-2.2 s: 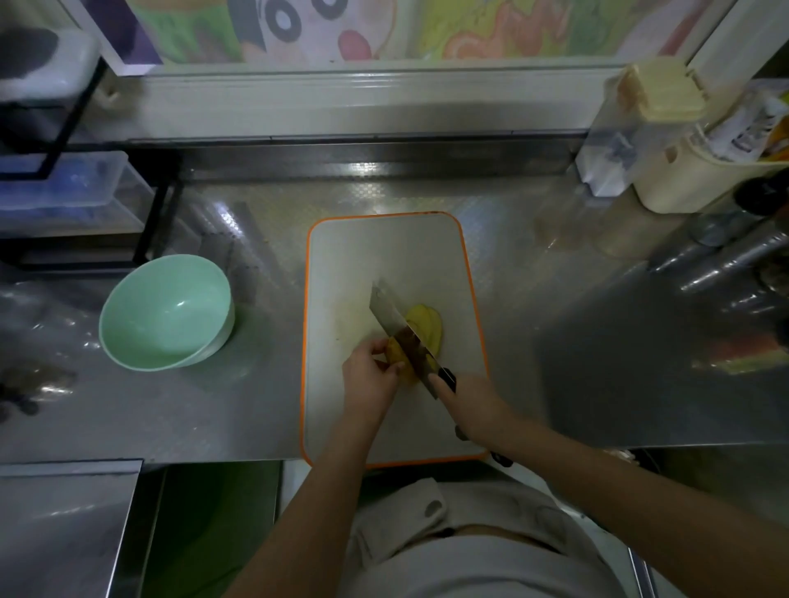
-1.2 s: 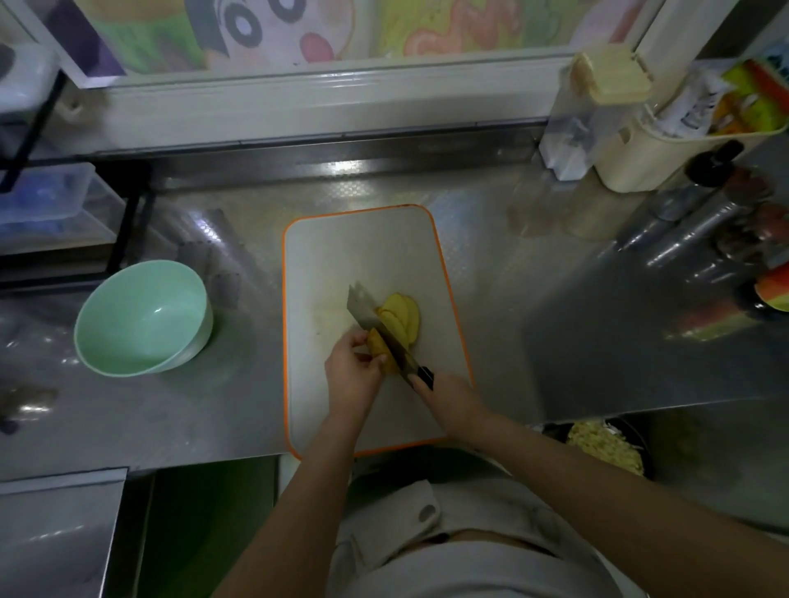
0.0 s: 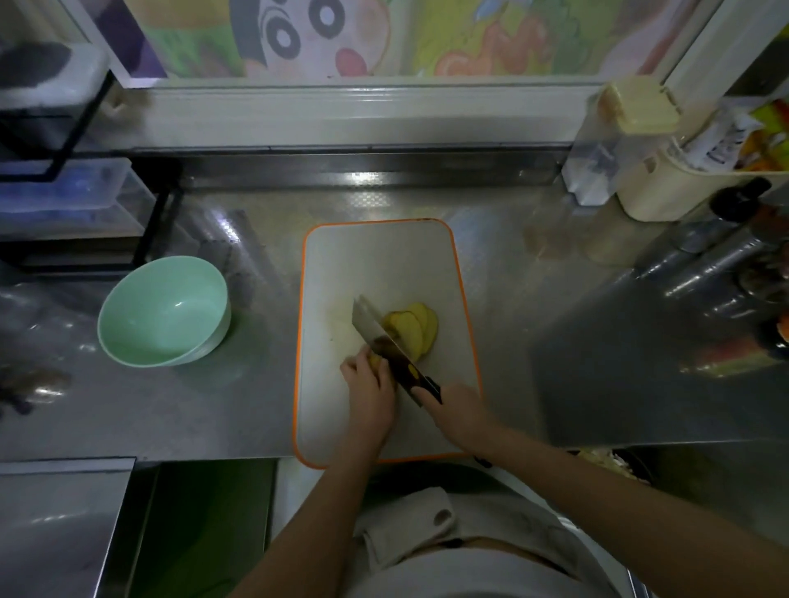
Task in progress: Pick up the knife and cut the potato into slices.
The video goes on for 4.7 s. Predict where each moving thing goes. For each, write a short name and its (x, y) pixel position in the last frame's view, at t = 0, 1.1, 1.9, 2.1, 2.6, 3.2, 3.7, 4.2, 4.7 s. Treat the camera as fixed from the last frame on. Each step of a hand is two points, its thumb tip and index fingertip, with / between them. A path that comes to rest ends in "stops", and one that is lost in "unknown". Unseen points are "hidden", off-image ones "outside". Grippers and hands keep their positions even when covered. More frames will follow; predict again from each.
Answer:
cleaver with black handle: (388, 346) (379, 323) (385, 329) (382, 328) (383, 324) (381, 329) (381, 327) (385, 331) (388, 330)
yellow potato piece: (375, 360) (369, 341) stops
left hand: (383, 359)/(369, 342) (364, 336)/(353, 319) (362, 339)/(354, 325) stops
right hand: (413, 387)/(434, 414) (397, 360)/(411, 383) (410, 365)/(422, 399) (403, 361)/(415, 391) (401, 357)/(414, 390) (398, 365)/(407, 397) (408, 365)/(416, 392) (410, 368)/(419, 397) (409, 366)/(423, 400)

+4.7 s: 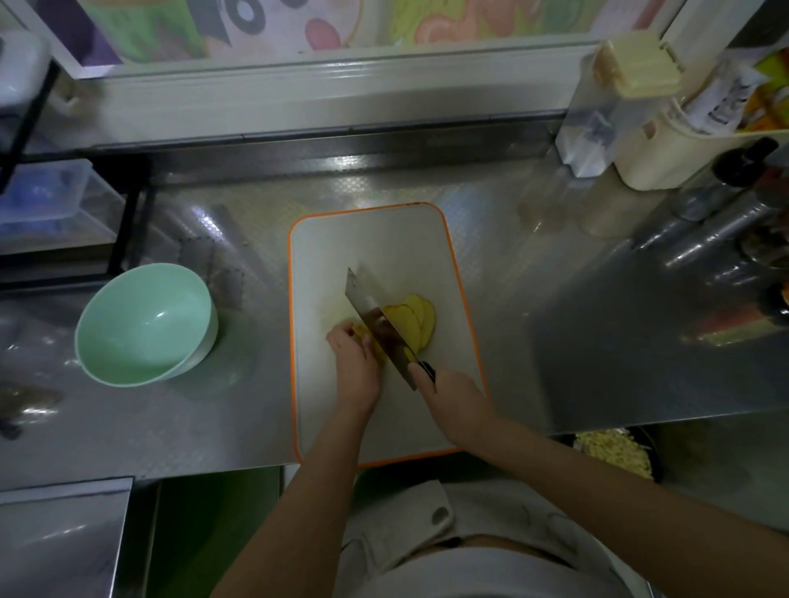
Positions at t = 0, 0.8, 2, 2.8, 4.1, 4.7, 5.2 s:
cleaver with black handle: (385, 329) (372, 321) (379, 340) (387, 325) (369, 312) (371, 320) (380, 334)
right hand: (409, 365)/(426, 400) (394, 356)/(412, 390) (402, 383)/(415, 411) (416, 355)/(433, 391) (387, 337)/(405, 374) (390, 353)/(407, 388) (402, 366)/(414, 392)

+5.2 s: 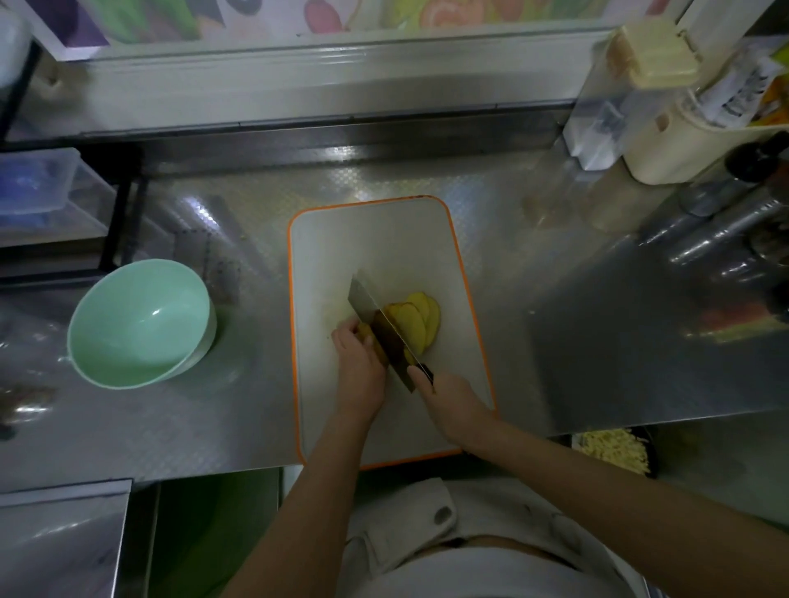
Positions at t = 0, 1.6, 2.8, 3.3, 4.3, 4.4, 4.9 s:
cleaver with black handle: (386, 334) (374, 320) (372, 324) (379, 321) (378, 327) (377, 326) (364, 309)
right hand: (408, 367)/(421, 395) (402, 351)/(395, 367) (389, 363)/(403, 398) (406, 350)/(402, 378) (403, 361)/(417, 395) (401, 360)/(413, 394) (388, 338)/(389, 372)

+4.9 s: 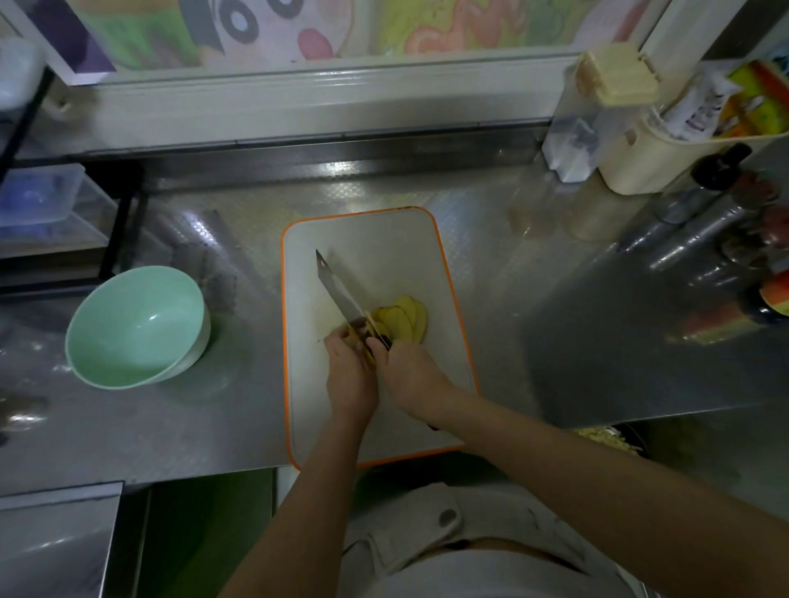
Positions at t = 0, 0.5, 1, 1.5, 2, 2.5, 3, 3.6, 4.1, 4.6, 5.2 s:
cleaver with black handle: (351, 309) (359, 313) (365, 322) (367, 328) (359, 325) (366, 336) (368, 324) (369, 330) (371, 335) (361, 325) (363, 322)
right hand: (375, 336)/(376, 370) (377, 342)/(387, 378) (384, 356)/(399, 390) (388, 363)/(402, 400) (379, 358)/(392, 395) (386, 375)/(398, 409) (399, 357)/(409, 388) (401, 367)/(414, 400) (402, 375)/(412, 406) (385, 365)/(397, 398) (390, 358)/(398, 389)

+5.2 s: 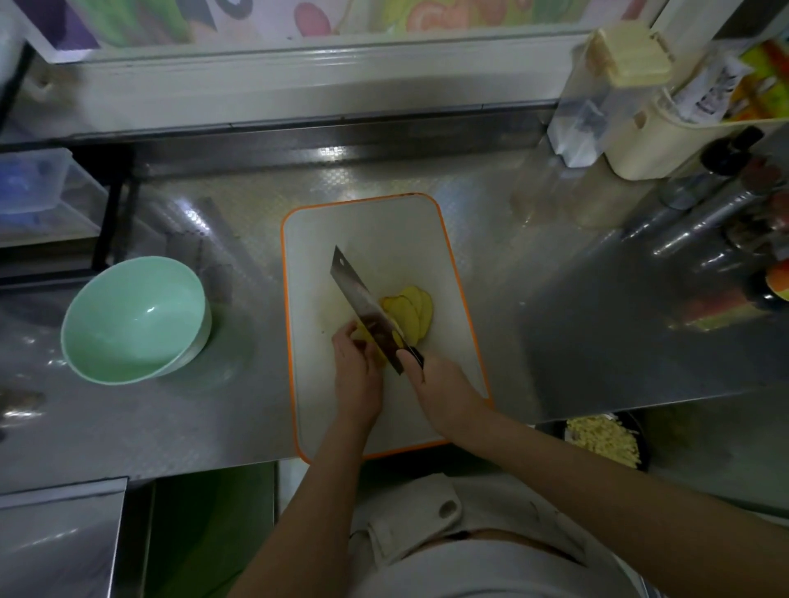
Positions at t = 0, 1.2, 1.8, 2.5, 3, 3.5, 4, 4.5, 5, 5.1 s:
cleaver with black handle: (371, 313) (375, 316) (373, 316) (369, 316) (375, 321) (380, 335) (372, 315) (392, 285) (393, 290) (391, 291)
yellow potato piece: (365, 338) (365, 334) (366, 335) (365, 334) (366, 334) (364, 332) (365, 333) (380, 347) (406, 352) (407, 353)
left hand: (372, 339)/(358, 322) (369, 338)/(356, 321) (370, 339)/(358, 320) (374, 340)/(359, 317) (374, 336)/(361, 317) (372, 337)/(359, 317) (371, 336)/(359, 316) (350, 302)/(371, 296) (380, 298)/(403, 292) (395, 308)/(406, 302)
right hand: (399, 349)/(408, 381) (398, 353)/(413, 386) (397, 354)/(410, 389) (393, 351)/(403, 385) (400, 359)/(415, 391) (406, 369)/(421, 398) (404, 355)/(419, 382) (426, 303)/(437, 343) (427, 315)/(440, 350) (425, 314)/(437, 350)

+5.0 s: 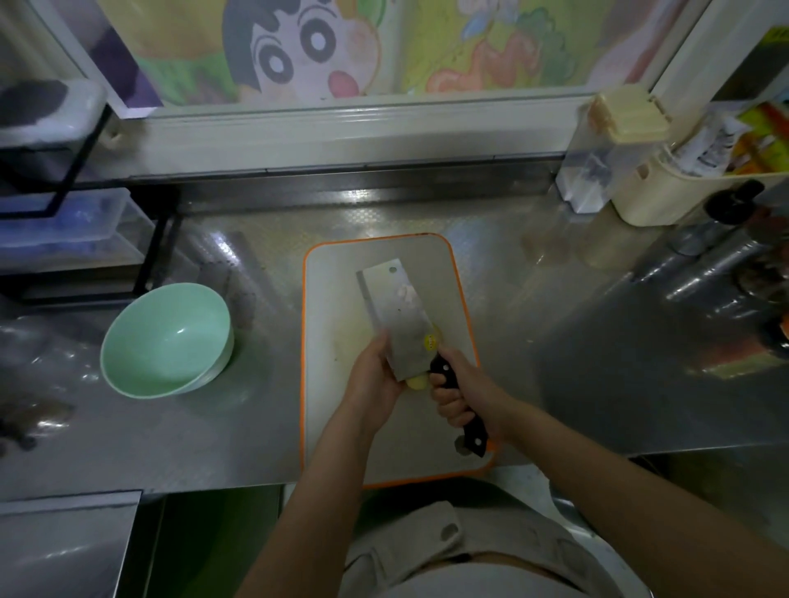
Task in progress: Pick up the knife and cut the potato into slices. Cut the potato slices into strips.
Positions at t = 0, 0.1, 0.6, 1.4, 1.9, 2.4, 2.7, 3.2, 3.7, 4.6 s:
cleaver with black handle: (402, 322) (400, 323) (435, 316) (442, 319) (425, 330) (392, 351) (386, 345) (392, 341) (375, 361) (388, 349)
yellow potato piece: (413, 382) (413, 383) (385, 365) (383, 352) (377, 357) (365, 370) (366, 373) (367, 372) (359, 375) (366, 378)
left hand: (389, 328)/(412, 324) (403, 339)/(415, 334) (362, 348)/(357, 333) (384, 368)/(372, 335) (373, 372)/(362, 344) (357, 377)/(353, 355) (361, 380)/(349, 357) (365, 385)/(346, 355) (366, 387)/(349, 360) (368, 392)/(334, 380)
right hand: (433, 346)/(444, 380) (432, 346)/(442, 381) (459, 335)/(463, 373) (465, 339)/(473, 376) (449, 357)/(461, 390) (419, 376)/(436, 412) (413, 376)/(433, 409) (416, 376)/(431, 410) (402, 395)/(419, 427) (415, 383)/(428, 418)

